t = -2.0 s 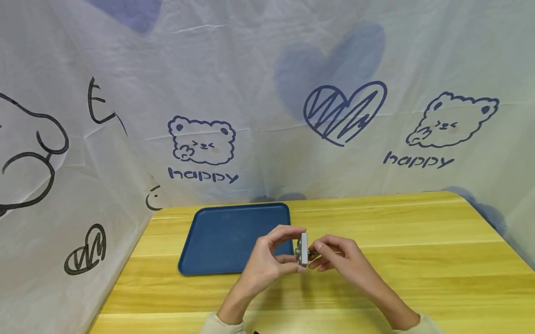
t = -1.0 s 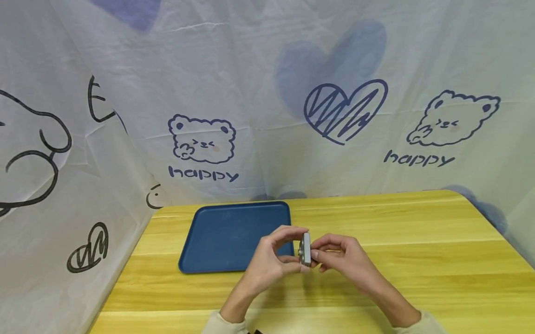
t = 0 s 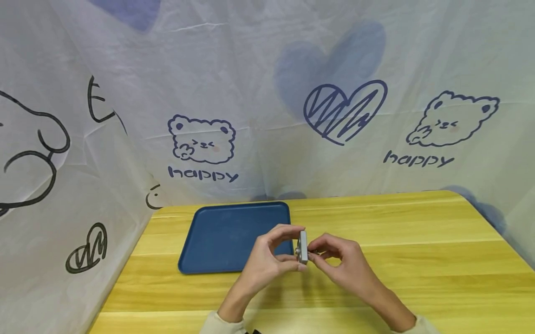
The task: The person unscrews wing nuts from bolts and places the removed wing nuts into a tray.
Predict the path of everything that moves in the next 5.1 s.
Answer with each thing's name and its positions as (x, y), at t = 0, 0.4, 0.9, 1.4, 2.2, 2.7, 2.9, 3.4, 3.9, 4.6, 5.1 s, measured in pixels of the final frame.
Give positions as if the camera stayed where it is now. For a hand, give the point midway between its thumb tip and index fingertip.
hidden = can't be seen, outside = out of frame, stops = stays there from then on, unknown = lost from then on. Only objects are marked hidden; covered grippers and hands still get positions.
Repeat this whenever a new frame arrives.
right hand: (304, 250) (311, 237) (308, 244) (306, 249) (307, 246) (305, 249) (304, 248) (311, 237) (306, 247) stops

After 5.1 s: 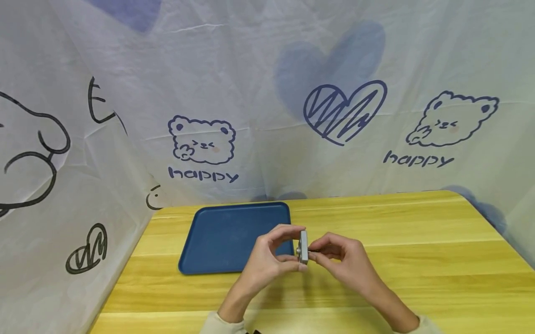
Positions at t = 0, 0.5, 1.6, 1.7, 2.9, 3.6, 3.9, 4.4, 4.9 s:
right hand: (306, 249) (305, 249) (308, 249) (308, 250) (306, 250) (310, 238) (308, 242) (306, 250) (307, 247)

